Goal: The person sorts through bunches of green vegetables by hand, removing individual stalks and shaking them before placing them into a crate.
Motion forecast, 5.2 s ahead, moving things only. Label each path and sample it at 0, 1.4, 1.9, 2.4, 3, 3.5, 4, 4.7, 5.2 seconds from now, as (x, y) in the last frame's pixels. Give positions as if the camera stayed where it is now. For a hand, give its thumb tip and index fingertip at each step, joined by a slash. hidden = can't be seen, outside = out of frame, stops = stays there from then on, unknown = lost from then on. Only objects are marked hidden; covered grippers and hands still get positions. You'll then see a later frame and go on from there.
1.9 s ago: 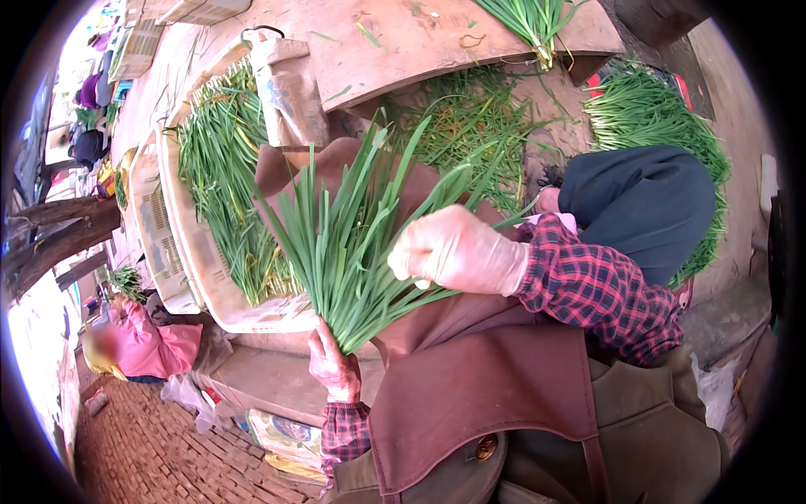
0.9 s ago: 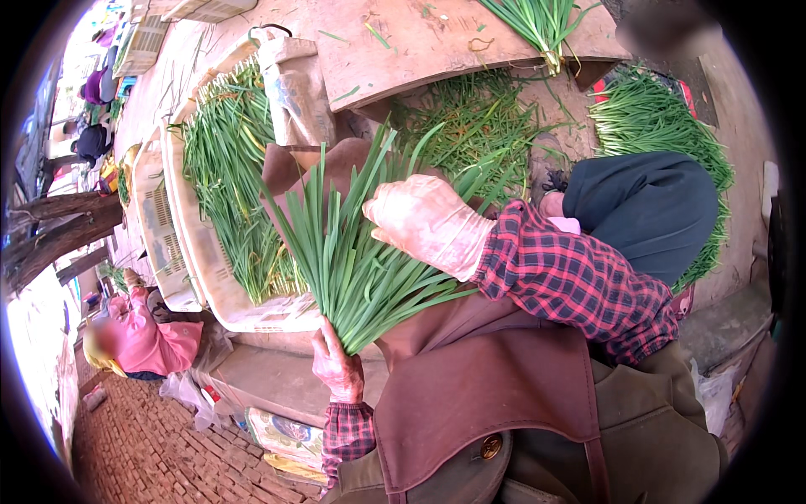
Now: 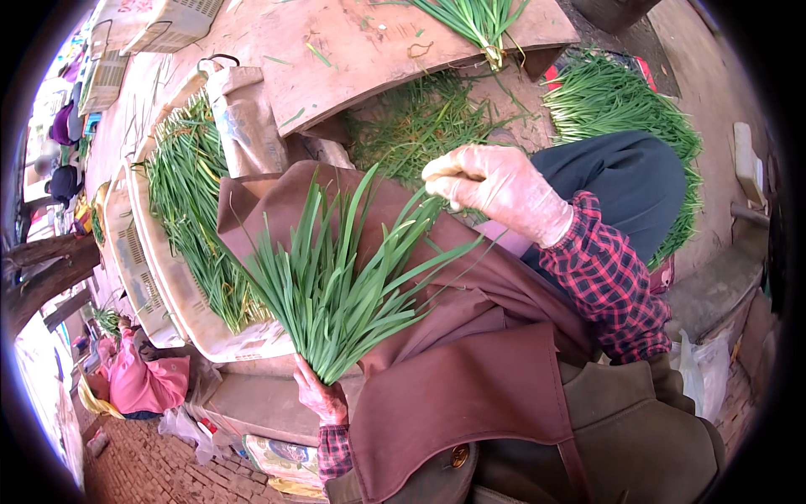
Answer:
right hand: (441, 188)/(434, 177) (343, 188)/(354, 217) (428, 214)/(430, 216) (395, 226)/(415, 227) (419, 241)/(413, 216) (410, 189)/(408, 200) (448, 160)/(467, 170) (421, 200)/(435, 207) (445, 111)/(444, 113)

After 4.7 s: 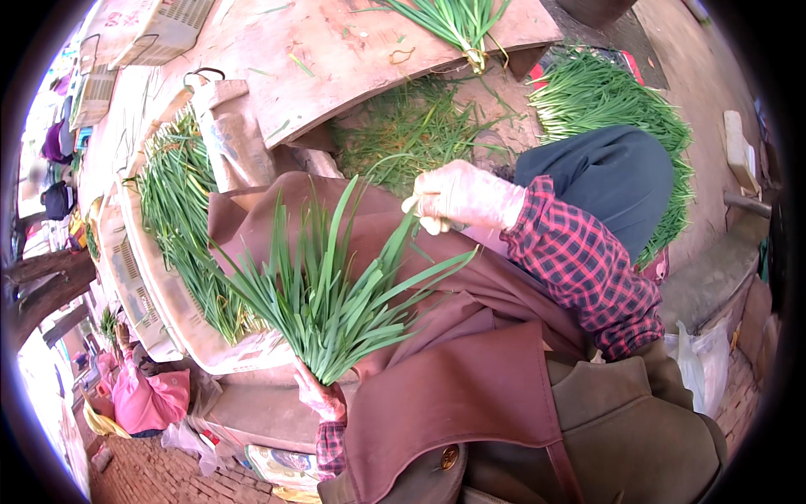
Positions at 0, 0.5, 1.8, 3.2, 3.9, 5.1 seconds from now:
large bunch of green chives: (322, 300) (328, 295) (328, 302) (328, 297) (320, 294) (319, 284)
left hand: (325, 369)/(293, 357) (325, 367)/(295, 356) (326, 368)/(295, 356) (326, 376)/(297, 357) (318, 377)/(288, 364) (356, 383)/(356, 365)
right hand: (407, 207)/(422, 214) (427, 118)/(426, 119) (311, 178)/(320, 189) (435, 165)/(434, 156) (397, 134)/(384, 135) (350, 197)/(336, 183)

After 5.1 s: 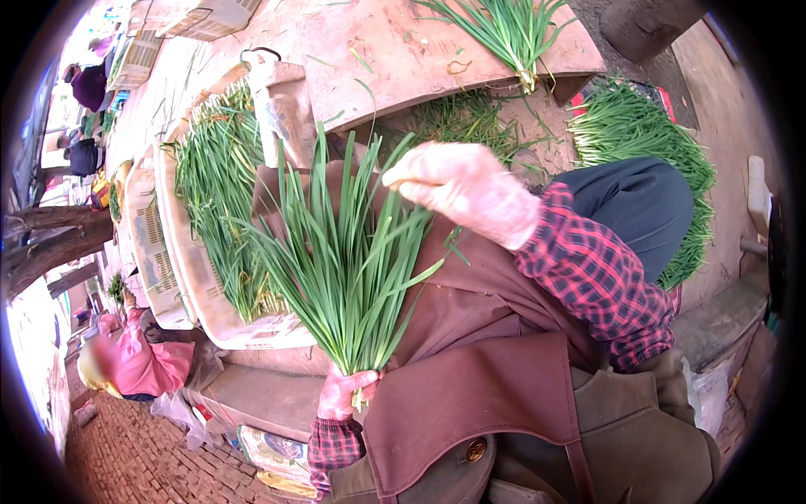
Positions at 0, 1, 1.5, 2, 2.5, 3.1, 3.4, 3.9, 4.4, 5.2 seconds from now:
large bunch of green chives: (353, 271) (355, 269) (362, 277) (362, 279) (361, 267) (364, 264) (367, 260) (387, 263) (395, 267) (371, 292)
left hand: (375, 373)/(376, 355) (381, 373)/(377, 356) (386, 369)/(381, 355) (389, 369)/(387, 358) (390, 368)/(386, 352) (392, 366)/(385, 347) (391, 366)/(384, 350) (386, 374)/(381, 362) (383, 379)/(376, 365) (367, 390)/(363, 379)
right hand: (408, 187)/(396, 172) (416, 182)/(412, 185) (356, 243)/(350, 226) (355, 270)/(345, 216) (366, 278)/(359, 219) (381, 277)/(374, 239) (393, 276)/(392, 275) (440, 199)/(446, 201) (402, 127)/(388, 130) (386, 160)/(403, 169)

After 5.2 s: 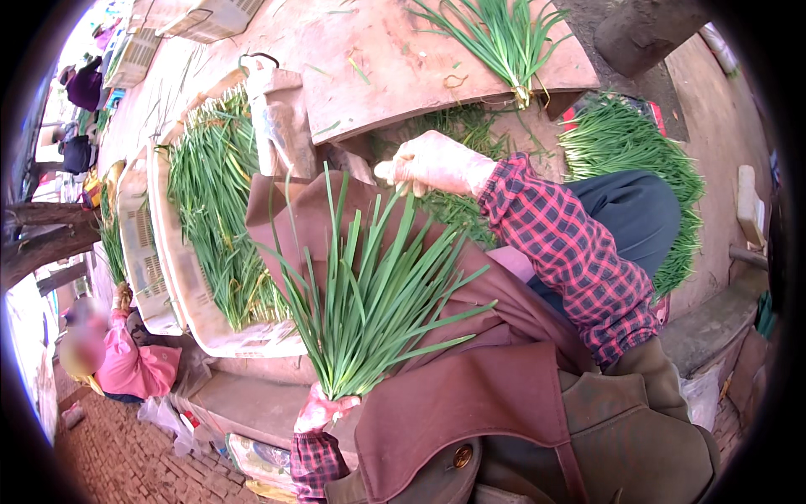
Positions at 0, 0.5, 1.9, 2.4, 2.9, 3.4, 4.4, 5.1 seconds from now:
large bunch of green chives: (363, 302) (365, 297) (344, 300) (338, 291) (336, 292) (330, 277) (344, 272) (240, 176)
left hand: (358, 399)/(354, 388) (359, 400)/(358, 381) (360, 397)/(353, 378) (355, 395)/(349, 371) (357, 392)/(352, 373) (343, 386)/(359, 366) (368, 379)/(366, 354) (287, 273)/(299, 287)
right hand: (382, 172)/(399, 180) (400, 130)/(391, 121) (373, 222)/(371, 232) (431, 291)/(423, 248) (428, 230)/(423, 247) (392, 256)/(384, 248) (394, 285)/(391, 278) (440, 215)/(447, 191)

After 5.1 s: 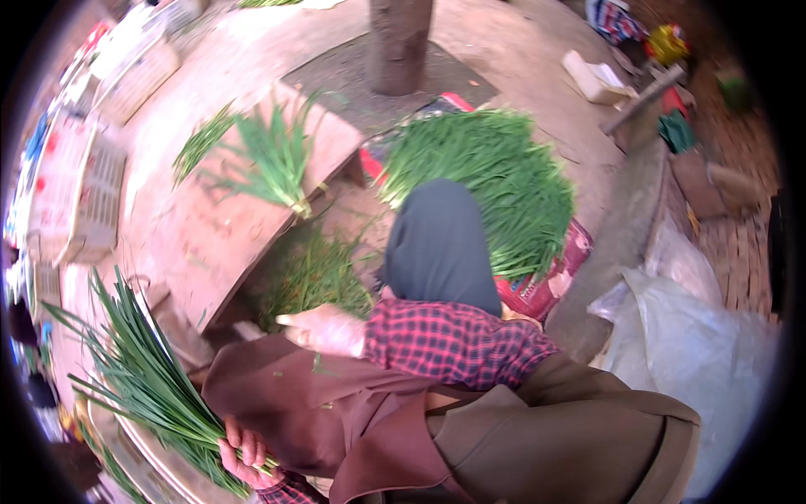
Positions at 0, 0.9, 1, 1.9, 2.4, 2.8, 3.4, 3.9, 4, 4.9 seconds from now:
large bunch of green chives: (157, 384) (252, 274) (248, 271) (497, 112) (516, 227) hidden hidden hidden hidden hidden
small bunch of green chives: (275, 161) (275, 161) (275, 161) (275, 161) (275, 161) (275, 161) (275, 161) (279, 159) (278, 173) (235, 221)
left hand: (221, 434)/(235, 440) (301, 382)/(302, 360) (297, 376)/(298, 356) (334, 281)/(265, 212) (287, 313)/(257, 287) (300, 309)/(274, 286) (285, 293)/(280, 278) (270, 273)/(272, 268) (271, 269)/(274, 266) (287, 281)/(270, 265)
right hand: (296, 341)/(293, 319) (308, 330)/(277, 300) (317, 338)/(274, 302) (467, 131)/(450, 126) (480, 240)/(493, 251) (493, 255)/(498, 256) (320, 180)/(333, 176) (303, 196)/(321, 199) (308, 212)/(321, 216) (265, 248)/(264, 233)

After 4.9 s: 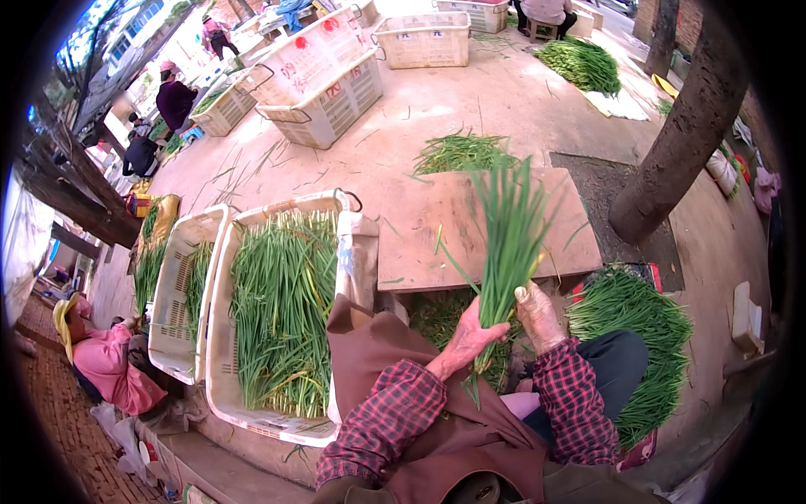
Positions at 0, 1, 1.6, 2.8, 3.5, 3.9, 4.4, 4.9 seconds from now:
small bunch of green chives: (506, 252) (496, 196) (396, 288) (397, 291) (397, 296) (393, 292) (384, 286) (386, 283)
left hand: (506, 323)/(500, 301) (486, 218)/(475, 187) (372, 251)/(374, 255) (370, 255)/(370, 256) (372, 259)/(374, 258) (370, 255)/(374, 254) (348, 257)/(359, 253) (345, 255)/(354, 251)
right hand: (517, 291)/(509, 276) (458, 255)/(461, 231) (484, 314)/(478, 309) (484, 309)/(476, 314) (485, 292)/(481, 275) (501, 304)/(495, 310) (519, 311)/(518, 308) (465, 317)/(470, 311)

